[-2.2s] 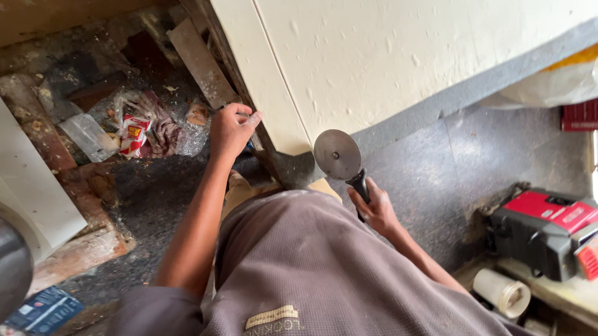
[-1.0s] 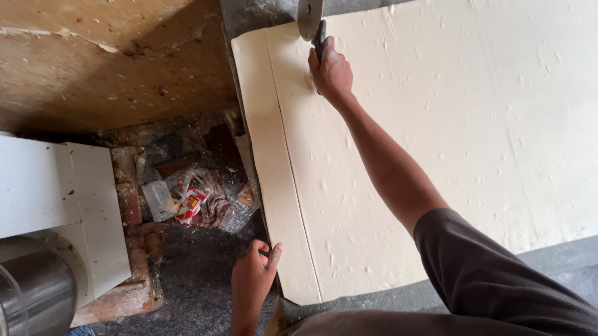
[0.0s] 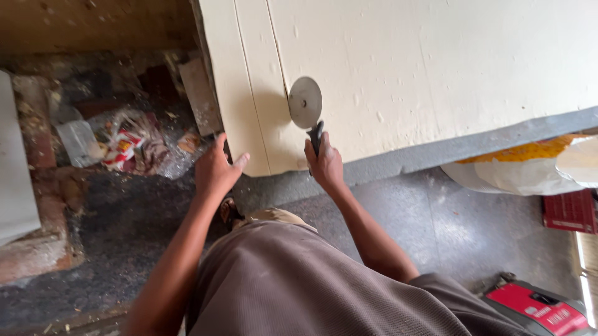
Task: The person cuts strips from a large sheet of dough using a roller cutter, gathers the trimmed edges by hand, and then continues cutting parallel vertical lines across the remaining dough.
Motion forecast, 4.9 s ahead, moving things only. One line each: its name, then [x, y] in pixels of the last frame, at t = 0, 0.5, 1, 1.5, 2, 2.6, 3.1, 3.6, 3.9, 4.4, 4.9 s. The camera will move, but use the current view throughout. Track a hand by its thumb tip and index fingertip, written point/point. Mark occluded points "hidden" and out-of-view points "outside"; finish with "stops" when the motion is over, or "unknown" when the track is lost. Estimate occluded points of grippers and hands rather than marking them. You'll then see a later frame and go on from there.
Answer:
steel roller cutter with black handle: [308, 117] [334, 171] outside outside [325, 51] [353, 181] [355, 10] outside outside [358, 75] [376, 175]
left hand: [247, 157]/[226, 136] [265, 157]/[224, 133] [254, 118]/[209, 104] [251, 113]/[210, 107] [251, 131]/[217, 117] [256, 145]/[227, 130] [297, 121]/[272, 96] [299, 120]/[275, 99] [301, 118]/[277, 94] [297, 148]/[280, 122] [295, 145]/[277, 119]
right hand: [307, 142]/[317, 141] [329, 197]/[333, 198] outside outside [324, 73]/[332, 76] [355, 203]/[362, 202] [352, 29]/[358, 40] outside outside [358, 96]/[364, 98] [374, 200]/[383, 197]

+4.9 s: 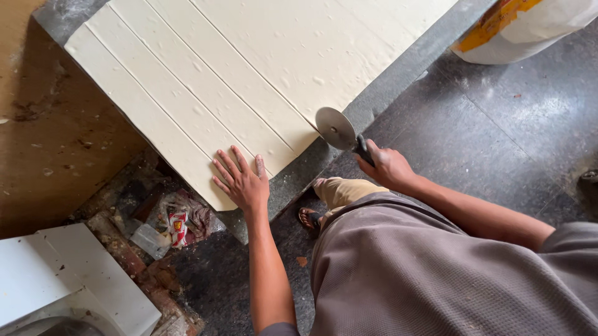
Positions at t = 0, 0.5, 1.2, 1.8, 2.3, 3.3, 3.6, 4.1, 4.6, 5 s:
steel roller cutter with black handle: [346, 136] [322, 105] outside outside outside [280, 22] [305, 50] [370, 103] outside outside
left hand: [258, 157]/[231, 146] [258, 157]/[229, 146] [261, 110]/[232, 103] [254, 98]/[226, 92] [254, 99]/[228, 93] [263, 122]/[235, 115] [261, 122]/[234, 116] [262, 118]/[231, 110] [270, 86]/[245, 76] [272, 84]/[246, 77]
right hand: [358, 161]/[367, 152] [338, 127]/[349, 127] [278, 12]/[290, 16] outside outside [289, 42]/[298, 36] [317, 71]/[326, 64] [379, 123]/[387, 125] outside outside

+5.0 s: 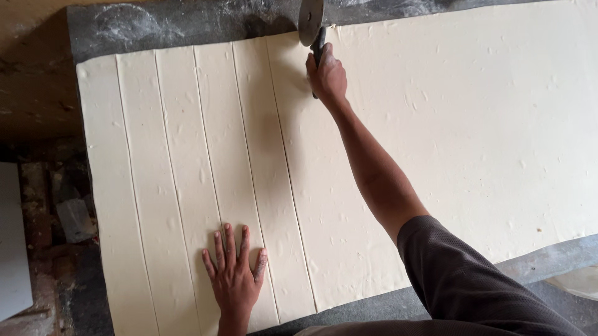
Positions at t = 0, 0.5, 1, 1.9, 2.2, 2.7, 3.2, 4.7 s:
steel roller cutter with black handle: [313, 35] [328, 121] [354, 233] [367, 263] [360, 255] [390, 262] [393, 287] [360, 46]
left hand: [264, 251]/[244, 226] [261, 257]/[243, 230] [253, 297]/[234, 267] [247, 290]/[224, 264] [169, 283]/[134, 274] [267, 251]/[234, 233] [281, 258]/[255, 234] [341, 245]/[328, 218]
right hand: [309, 55]/[322, 53] [326, 145]/[338, 140] [354, 262]/[369, 251] [366, 295]/[371, 291] [362, 284]/[370, 283] [385, 292]/[389, 290] [389, 317]/[392, 314] [357, 63]/[365, 65]

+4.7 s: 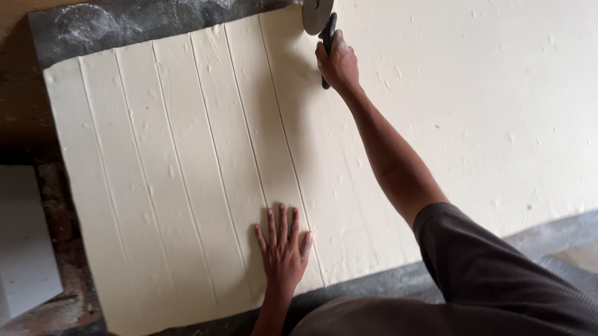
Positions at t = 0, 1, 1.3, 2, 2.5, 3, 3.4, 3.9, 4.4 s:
steel roller cutter with black handle: [320, 24] [371, 243] [387, 306] [354, 23] [344, 11] [376, 113] [397, 189] [399, 192] [400, 195]
left hand: [310, 235]/[295, 209] [279, 286]/[262, 260] [289, 269]/[269, 243] [330, 248]/[312, 223] [329, 246]/[310, 224] [316, 263]/[295, 238] [314, 291]/[288, 267] stops
right hand: [320, 43]/[329, 44] [371, 270]/[385, 265] [390, 335]/[399, 332] [353, 46]/[365, 45] [345, 35]/[357, 30] [376, 138]/[386, 133] [396, 212]/[409, 205] [398, 216]/[411, 209] [399, 219]/[411, 210]

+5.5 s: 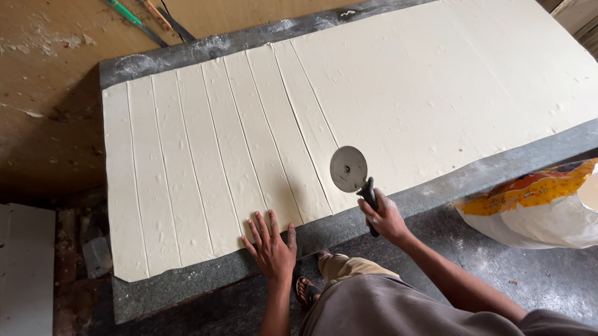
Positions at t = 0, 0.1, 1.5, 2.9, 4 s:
steel roller cutter with black handle: [355, 182] [346, 167] [289, 70] [349, 95] [386, 91]
small dough scrap: hidden hidden [273, 55] [273, 55] [256, 38]
left hand: [291, 227]/[269, 211] [284, 223]/[261, 210] [260, 215]/[234, 209] [278, 78]/[273, 69] [248, 44]/[246, 37]
right hand: [360, 202]/[366, 204] [350, 185]/[356, 188] [292, 86]/[300, 80] [346, 108]/[347, 113] [377, 109]/[378, 114]

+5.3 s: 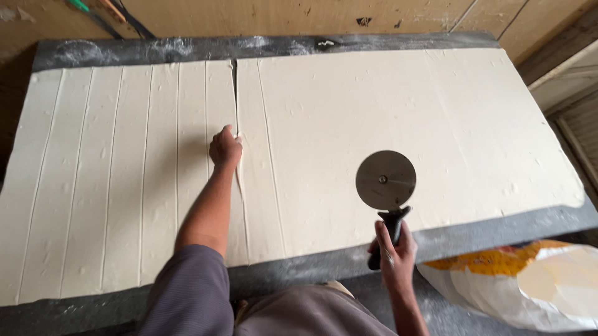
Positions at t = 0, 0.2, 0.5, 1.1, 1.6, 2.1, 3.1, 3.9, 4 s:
steel roller cutter with black handle: [387, 198] [419, 187] [436, 165] [401, 174] [404, 196] [331, 178] [317, 179] [410, 208] [410, 210]
thin string of dough: [239, 163] [244, 141] [240, 141] [242, 139] [227, 113] [266, 251] [231, 237] [319, 155] [306, 153]
left hand: [237, 139]/[231, 130] [237, 136]/[235, 133] [232, 140]/[232, 136] [235, 137]/[238, 132] [220, 100]/[221, 103] [267, 235]/[265, 233] [230, 231]/[225, 230] [312, 143]/[308, 143] [293, 138]/[290, 137]
right hand: [381, 224]/[381, 226] [412, 210]/[412, 212] [426, 185]/[426, 191] [399, 196]/[400, 200] [398, 216]/[397, 221] [331, 199]/[334, 201] [320, 201]/[324, 208] [397, 226]/[395, 229] [398, 227]/[395, 230]

